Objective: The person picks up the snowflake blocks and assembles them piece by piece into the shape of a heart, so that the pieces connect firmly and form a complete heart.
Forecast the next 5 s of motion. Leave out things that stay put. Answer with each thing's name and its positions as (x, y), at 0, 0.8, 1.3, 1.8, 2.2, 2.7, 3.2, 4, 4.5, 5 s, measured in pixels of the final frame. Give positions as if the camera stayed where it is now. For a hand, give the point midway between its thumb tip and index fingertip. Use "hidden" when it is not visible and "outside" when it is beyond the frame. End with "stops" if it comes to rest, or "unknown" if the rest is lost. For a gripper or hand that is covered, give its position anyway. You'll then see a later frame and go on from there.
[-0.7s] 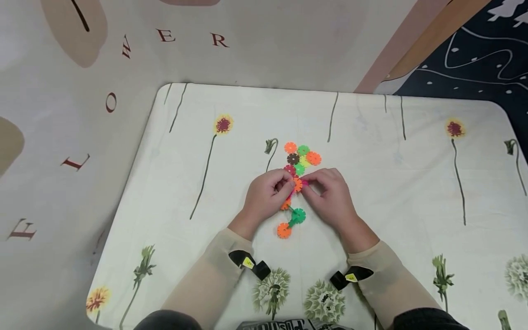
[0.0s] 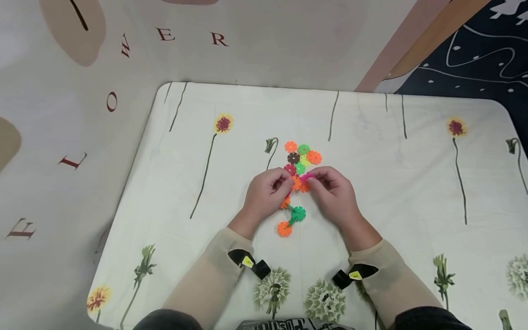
pink snowflake block: (307, 178) (301, 181) (300, 183) (300, 186) (300, 188) (299, 183) stops
orange snowflake block: (304, 187) (304, 187) hidden hidden hidden hidden (305, 186) (310, 177) (310, 180) (309, 183)
right hand: (301, 178) (297, 185) (296, 187) (296, 189) (295, 192) (295, 185) (297, 179) (308, 173) (305, 175) (306, 177)

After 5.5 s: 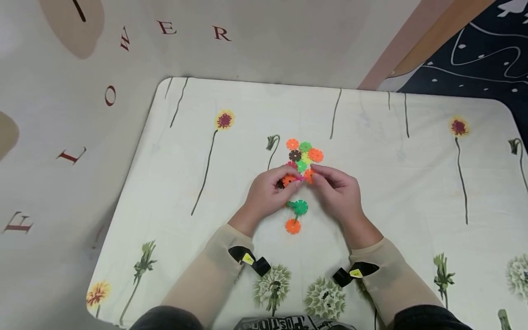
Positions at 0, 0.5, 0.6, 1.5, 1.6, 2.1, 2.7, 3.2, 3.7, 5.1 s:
orange snowflake block: (309, 175) (310, 170) (309, 170) (307, 172) (308, 173) (306, 174) (303, 173) (300, 174) (299, 175) (299, 181)
orange snowflake block: (317, 156) (317, 156) (317, 156) (317, 156) (317, 156) (317, 156) (316, 155) (312, 155) (311, 156) (310, 175)
left hand: (294, 181) (294, 178) (294, 179) (293, 181) (293, 182) (292, 181) (290, 181) (287, 178) (284, 176) (287, 180)

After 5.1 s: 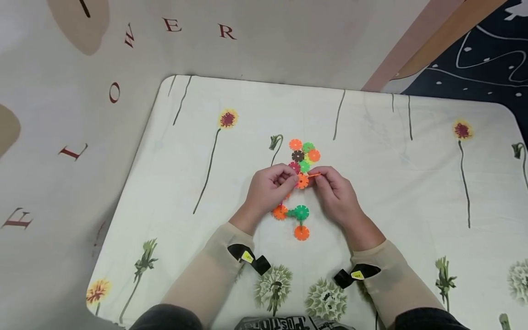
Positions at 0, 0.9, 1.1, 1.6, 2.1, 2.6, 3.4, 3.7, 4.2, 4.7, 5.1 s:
orange snowflake block: (314, 156) (314, 156) (314, 156) (314, 156) (314, 156) (314, 156) (312, 159) (310, 166) (312, 164) (312, 163) (310, 172)

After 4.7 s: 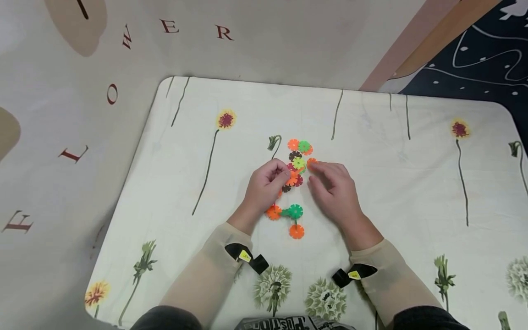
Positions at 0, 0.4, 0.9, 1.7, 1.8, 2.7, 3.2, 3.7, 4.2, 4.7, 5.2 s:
yellow snowflake block: (299, 163) (299, 163) (299, 163) (299, 163) (299, 163) (299, 163) (296, 163) (299, 166) (310, 166) (322, 166) (325, 168)
right hand: (304, 171) (303, 174) (313, 170) (309, 170) (308, 170) (313, 164) (293, 189) (291, 184) (305, 173) (314, 166) (318, 167)

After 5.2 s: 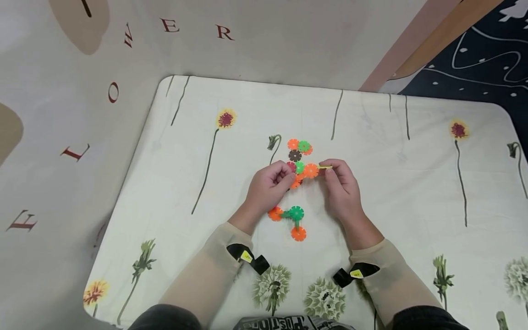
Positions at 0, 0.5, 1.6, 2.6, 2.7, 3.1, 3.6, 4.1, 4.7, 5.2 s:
multicolored snowflake block chain: (290, 196) (290, 196) (290, 197) (290, 196) (290, 196) (298, 179) (306, 176) (305, 175) (298, 160) (290, 150)
pink snowflake block: hidden hidden hidden hidden hidden (304, 169) (316, 165) (315, 162) (307, 148) (295, 137)
orange snowflake block: (296, 182) (296, 183) (297, 185) (296, 184) (297, 185) (314, 166) (327, 161) (326, 160) (318, 145) (305, 132)
orange snowflake block: (303, 176) (303, 177) (304, 179) (303, 180) (303, 180) (324, 165) (336, 161) (335, 160) (328, 144) (314, 129)
orange snowflake block: (311, 171) (311, 172) (312, 176) (311, 175) (312, 175) (333, 165) (346, 161) (344, 160) (337, 142) (325, 125)
yellow snowflake block: (325, 168) (323, 171) (322, 174) (325, 172) (326, 172) (350, 164) (354, 163) (358, 161) (349, 142) (337, 123)
left hand: (285, 179) (285, 180) (286, 181) (287, 180) (287, 179) (292, 187) (301, 202) (298, 200) (295, 183) (288, 172)
right hand: (318, 167) (319, 168) (314, 172) (309, 173) (311, 171) (333, 161) (346, 156) (342, 152) (335, 156) (292, 189)

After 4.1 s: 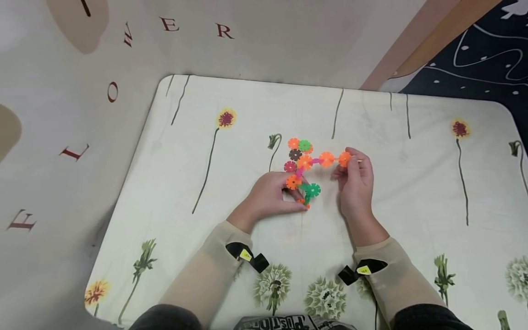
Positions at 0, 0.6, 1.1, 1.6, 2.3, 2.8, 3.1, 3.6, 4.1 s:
multicolored snowflake block chain: (305, 174) (298, 159) (291, 150) (282, 147) stops
pink snowflake block: (315, 161) (308, 147) (295, 136) (285, 131) (285, 130) (286, 131) (286, 132) stops
orange snowflake block: (327, 159) (319, 144) (305, 131) (294, 126) (294, 125) (294, 125) (295, 125) (296, 126) (300, 127)
orange snowflake block: (336, 159) (328, 143) (315, 128) (303, 121) (303, 120) (303, 121) (304, 121) (305, 121) (309, 123)
orange snowflake block: (344, 159) (338, 141) (325, 124) (313, 115) (312, 115) (311, 116) (312, 116) (314, 117) (318, 120)
yellow snowflake block: (359, 160) (349, 141) (338, 122) (323, 112) (322, 111) (320, 113) (322, 113) (323, 114) (328, 118)
red snowflake block: (290, 167) hidden hidden (299, 179) (302, 185) (303, 185) (305, 188) (310, 177) (308, 177)
left hand: (299, 200) (295, 182) (288, 171) (283, 167) (284, 169) (285, 172) stops
right hand: (342, 151) (335, 155) (293, 188) (289, 188) (296, 187) (299, 186) (300, 187) (305, 182) (305, 182)

